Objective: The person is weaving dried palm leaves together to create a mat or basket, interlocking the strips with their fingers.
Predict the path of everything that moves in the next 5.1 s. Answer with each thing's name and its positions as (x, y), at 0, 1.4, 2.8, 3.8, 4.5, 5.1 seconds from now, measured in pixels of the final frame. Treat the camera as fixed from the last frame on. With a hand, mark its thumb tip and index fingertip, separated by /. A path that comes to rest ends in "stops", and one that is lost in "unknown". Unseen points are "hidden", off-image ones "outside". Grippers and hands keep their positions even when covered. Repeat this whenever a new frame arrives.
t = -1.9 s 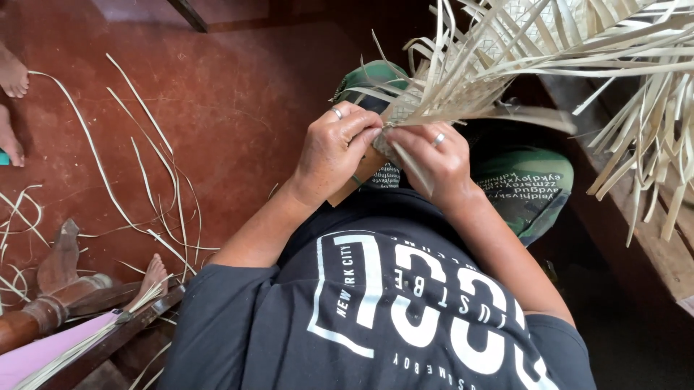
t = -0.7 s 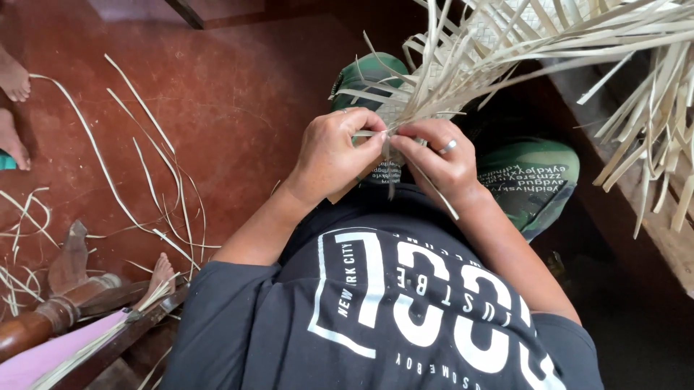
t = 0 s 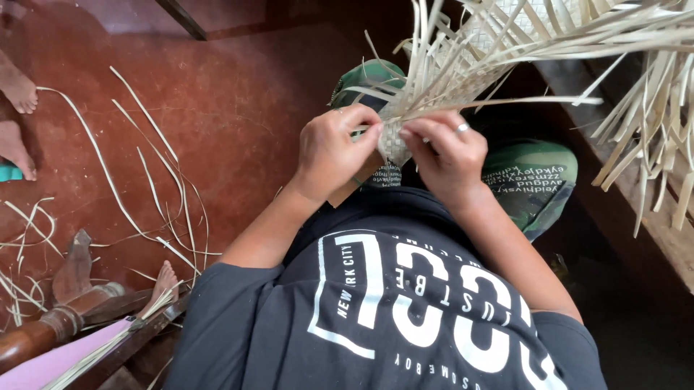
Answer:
partly woven palm leaf mat: (477, 54) (483, 53) (490, 50) (494, 52) (496, 58) (498, 56)
left hand: (380, 128)/(379, 124) (391, 130)/(386, 131) (390, 124)/(394, 121) (398, 134)/(405, 132) (395, 134)/(397, 140) (405, 131)/(410, 127)
right hand: (403, 125)/(405, 123) (403, 144)/(403, 144) (417, 123)/(426, 118) (412, 150)/(410, 154) (417, 132)/(419, 129) (428, 120)/(425, 113)

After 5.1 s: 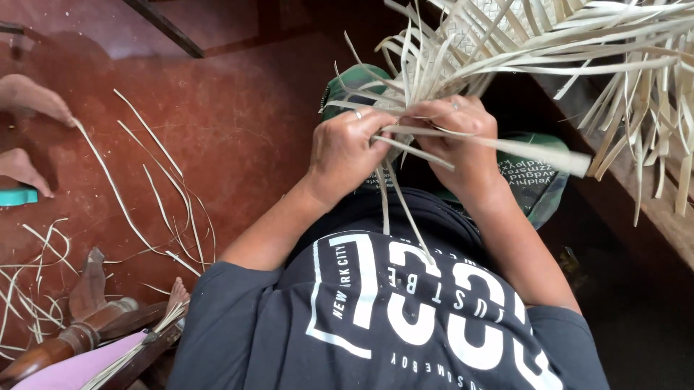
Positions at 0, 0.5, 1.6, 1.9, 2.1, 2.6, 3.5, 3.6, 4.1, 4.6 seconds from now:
left hand: (390, 132)/(395, 127) (391, 127)/(394, 124) (403, 132)/(406, 127) (401, 128)/(399, 122) (400, 124)/(396, 124) (404, 129)/(397, 125) (366, 143)/(363, 139) (362, 139)/(359, 142) (364, 136)/(361, 134) (367, 140)/(362, 143)
right hand: (411, 119)/(407, 113) (410, 137)/(406, 132) (406, 124)/(412, 120) (416, 144)/(418, 139) (432, 138)/(407, 140) (409, 128)/(426, 71) (373, 144)/(376, 124) (372, 149)/(376, 126) (371, 140)/(369, 133) (367, 137)/(369, 131)

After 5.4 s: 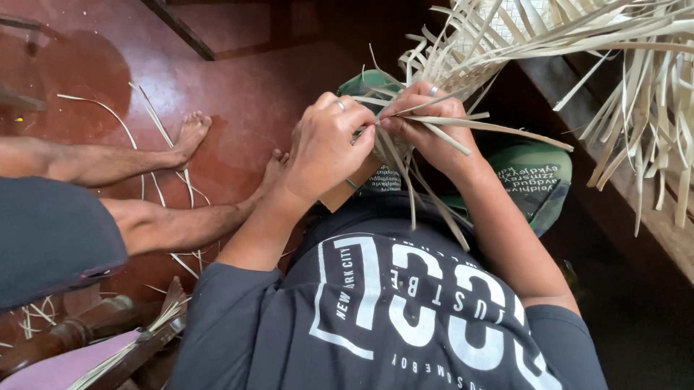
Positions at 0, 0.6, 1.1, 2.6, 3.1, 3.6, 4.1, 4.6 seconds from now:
left hand: (371, 128)/(370, 128) (381, 122)/(369, 133) (393, 116)/(387, 114) (395, 124)/(395, 124) (406, 120)/(395, 122) (396, 122)/(398, 119) (379, 91)/(378, 145) (355, 112)/(355, 105)
right hand: (378, 122)/(382, 115) (385, 96)/(391, 73) (385, 153)/(388, 141) (408, 116)/(411, 118) (443, 131)/(442, 134) (398, 115)/(403, 101) (385, 126)/(381, 125) (383, 115)/(382, 115)

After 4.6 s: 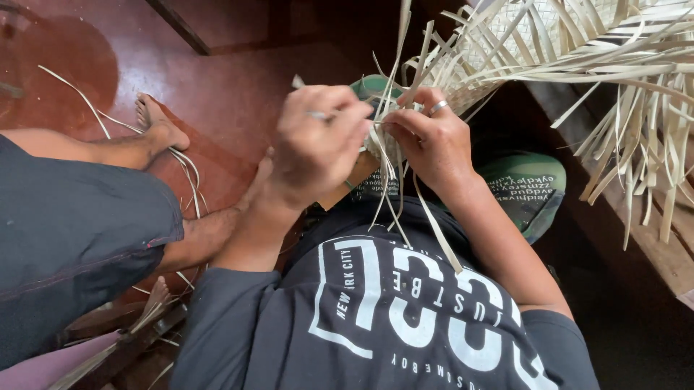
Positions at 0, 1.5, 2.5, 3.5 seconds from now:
partly woven palm leaf mat: (493, 56) (473, 30) (482, 35) (474, 39)
left hand: (368, 117)/(368, 111) (382, 133)/(378, 143) (365, 133)/(363, 142) (374, 135)/(376, 134)
right hand: (390, 120)/(390, 121) (477, 46)/(490, 9) (388, 153)/(395, 150) (389, 127)/(390, 133)

